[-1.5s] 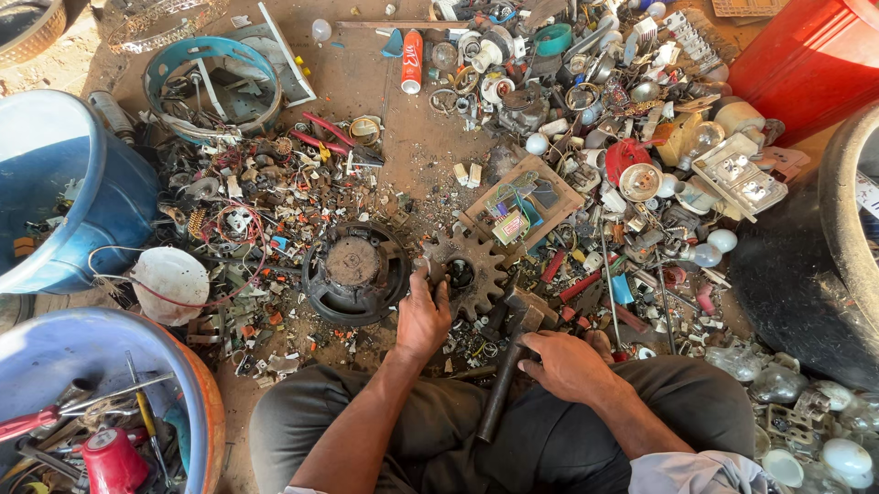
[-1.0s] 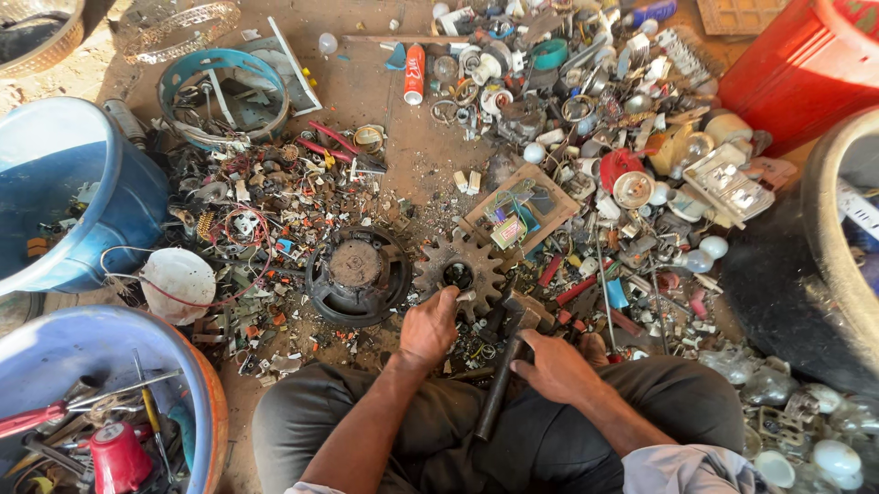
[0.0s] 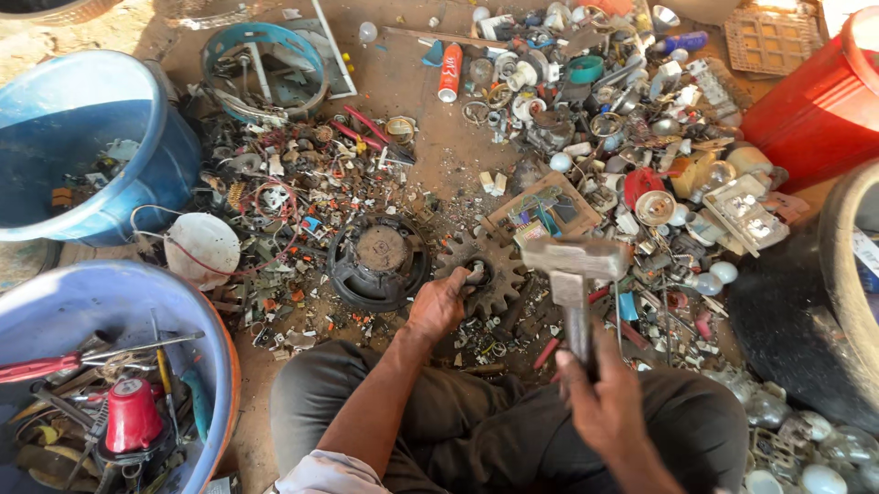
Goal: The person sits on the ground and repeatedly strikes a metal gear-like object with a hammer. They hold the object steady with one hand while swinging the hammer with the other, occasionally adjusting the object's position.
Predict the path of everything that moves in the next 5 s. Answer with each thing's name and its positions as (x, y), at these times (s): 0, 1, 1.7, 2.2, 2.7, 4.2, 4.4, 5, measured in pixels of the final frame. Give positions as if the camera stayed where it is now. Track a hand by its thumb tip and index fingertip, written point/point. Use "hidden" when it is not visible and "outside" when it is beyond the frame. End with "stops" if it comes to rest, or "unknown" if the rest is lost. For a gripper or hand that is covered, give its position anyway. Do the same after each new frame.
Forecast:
metal-handled hammer: (574, 295) (567, 300) (590, 301) (565, 293) (547, 338) (538, 324) stops
small metal blade piece: (472, 274) (478, 275) (480, 277) (454, 263) (455, 275) (469, 276) (474, 289) (490, 334)
small black magnet: hidden hidden hidden hidden hidden hidden outside (522, 350)
left hand: (458, 290)/(469, 276) (465, 285)/(472, 282) (459, 299)/(470, 284) (459, 280)/(456, 266) (459, 280)/(458, 280) (478, 292)/(479, 288) (485, 311)/(489, 304) (508, 350)/(505, 352)
right hand: (564, 360)/(574, 320) (571, 365)/(590, 308) (560, 330)/(572, 295) (567, 338)/(562, 310) (528, 352)/(543, 336) unknown

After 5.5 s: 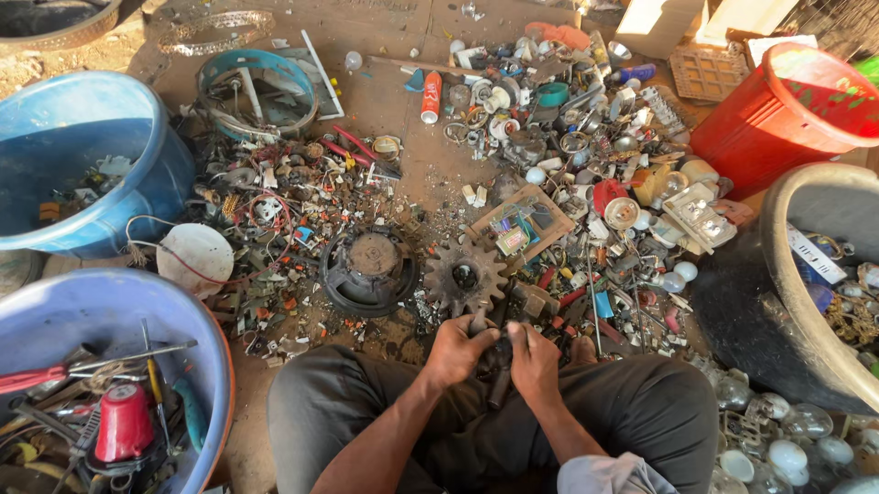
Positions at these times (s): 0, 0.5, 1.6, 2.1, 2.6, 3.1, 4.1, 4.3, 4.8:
metal-handled hammer: (519, 324) (519, 324) (519, 324) (519, 324) (524, 328) (492, 310) (488, 304) (501, 298) (491, 306)
small metal blade piece: (478, 322) (475, 319) (463, 314) (467, 312) (436, 288) (440, 288) (435, 286) (438, 286) (425, 289)
left hand: (495, 333)/(491, 337) (491, 329)/(491, 326) (482, 328)/(479, 324) (482, 324)/(477, 324) (452, 292)/(441, 297) (450, 292)/(441, 297) (446, 289)/(442, 297) (450, 288)/(441, 298) (440, 293)/(426, 290)
right hand: (511, 326)/(511, 336) (505, 320)/(501, 330) (485, 339)/(492, 315) (486, 335)/(491, 310) (512, 330)/(530, 333) (493, 345)/(509, 302) (505, 341)/(510, 300) (503, 340)/(519, 299) (494, 347)/(510, 305)

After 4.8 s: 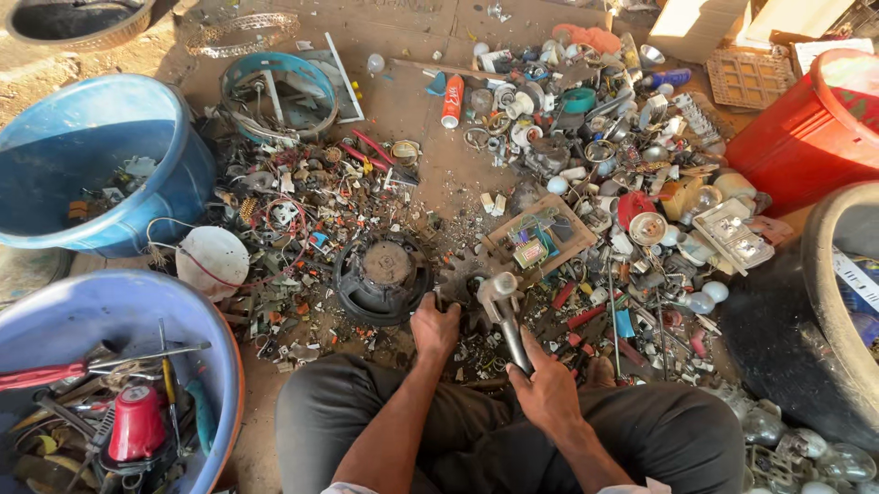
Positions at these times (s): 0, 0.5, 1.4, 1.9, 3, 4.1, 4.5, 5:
small metal blade piece: (441, 299) (445, 301) (448, 299) (445, 301) (430, 292) (417, 292) (410, 292) (406, 291)
small black magnet: hidden hidden hidden hidden hidden hidden (551, 339) (518, 336)
left hand: (456, 304)/(442, 300) (456, 305)/(439, 294) (458, 303)/(443, 290) (458, 310)/(454, 312) (433, 287)/(432, 285) (429, 292)/(426, 285) (426, 290)/(420, 300) (421, 291)/(416, 290)
right hand: (509, 366)/(527, 323) (509, 379)/(516, 331) (513, 366)/(533, 325) (504, 357)/(518, 326) (794, 487)/(821, 476) (547, 402)/(554, 396) (545, 358)/(542, 348) (517, 356)/(504, 340)

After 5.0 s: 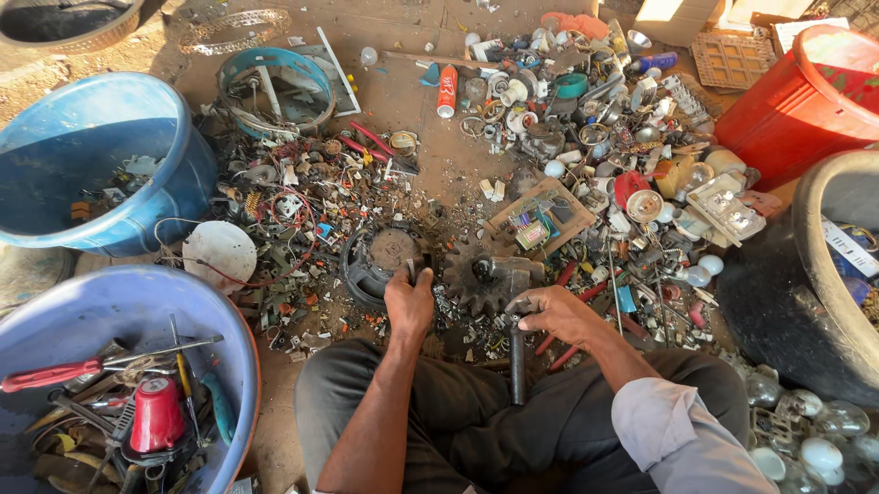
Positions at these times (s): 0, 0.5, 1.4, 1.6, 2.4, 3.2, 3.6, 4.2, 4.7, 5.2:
metal-handled hammer: (516, 313) (516, 313) (516, 313) (516, 313) (516, 313) (516, 313) (516, 313) (513, 307) (512, 308) (562, 258)
small metal blade piece: (412, 270) (388, 272) (340, 273) (417, 276) (461, 274) (459, 246) (467, 253) (469, 264) stops
small black magnet: (522, 307) (491, 294) (520, 322) (525, 315) (525, 307) (524, 307) (525, 306) hidden hidden hidden
left hand: (427, 268)/(421, 269) (398, 269)/(402, 267) (356, 278)/(353, 279) (422, 280)/(424, 272) (456, 284)/(461, 275) (467, 252)/(473, 239) (478, 256)/(482, 245) (479, 272)/(477, 261) (475, 278)/(469, 265) (473, 276)/(463, 269)
right hand: (522, 327)/(508, 313) (491, 307)/(493, 301) (514, 329)/(515, 313) (514, 324)/(524, 309) (512, 320)/(523, 306) (512, 321)/(527, 308) (511, 321)/(526, 307) (504, 330)/(513, 312) (506, 330)/(513, 309) (555, 297)/(565, 256)

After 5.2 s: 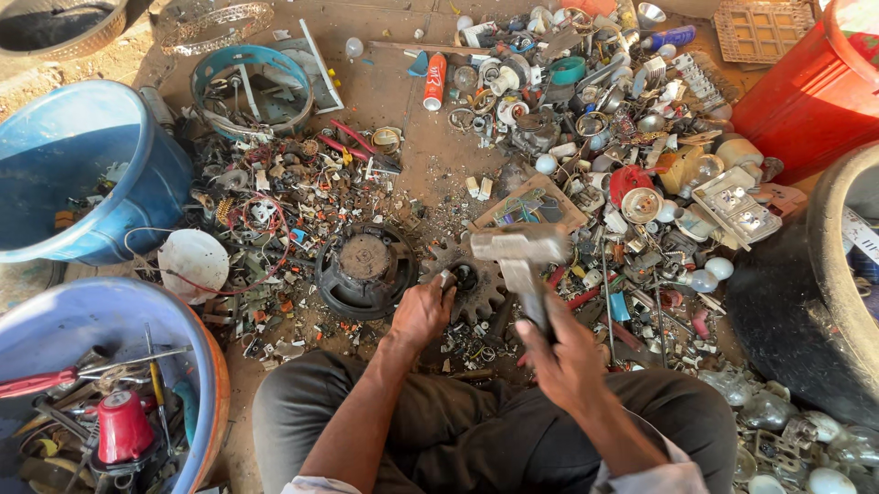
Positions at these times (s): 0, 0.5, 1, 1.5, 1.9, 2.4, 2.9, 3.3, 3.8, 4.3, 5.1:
metal-handled hammer: (529, 284) (496, 273) (544, 262) (556, 277) (524, 281) (503, 287) (528, 281) (500, 283) (502, 288) (495, 294) (511, 284)
right hand: (519, 328)/(533, 282) (503, 323)/(514, 263) (528, 318)/(552, 262) (531, 321)/(561, 263) (524, 338)/(542, 286) (511, 343)/(522, 301) (527, 339)/(551, 282) (504, 332)/(512, 282) (500, 334)/(511, 283) (499, 336)/(511, 286) (506, 336)/(526, 277)

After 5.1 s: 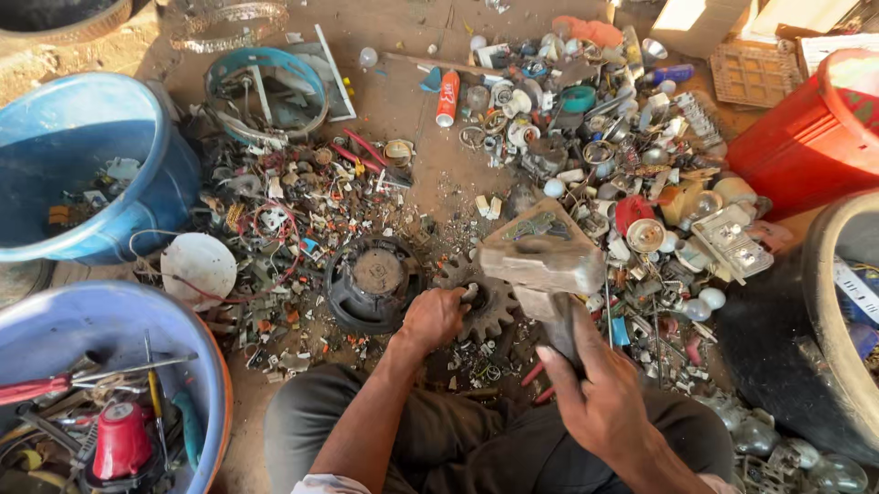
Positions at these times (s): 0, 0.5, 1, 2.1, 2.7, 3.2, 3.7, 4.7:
metal-handled hammer: (554, 305) (529, 297) (524, 386) (503, 397) stops
small metal blade piece: (468, 292) (460, 290) (451, 292) (461, 321) (435, 353) (363, 321) (306, 308) (349, 282)
small black magnet: hidden hidden hidden (505, 357) (520, 399) hidden hidden hidden
left hand: (464, 308)/(461, 303) (462, 301)/(457, 295) (457, 296)/(446, 292) (468, 317)/(476, 318) (443, 347)/(450, 348) (387, 321)/(389, 320) (320, 300)/(321, 296) (364, 280)/(363, 282)
right hand: (541, 355)/(563, 298) (535, 351)/(542, 302) (509, 396)/(521, 384) (512, 345)/(507, 339) (530, 386)/(525, 381) (704, 486)/(689, 463) unknown

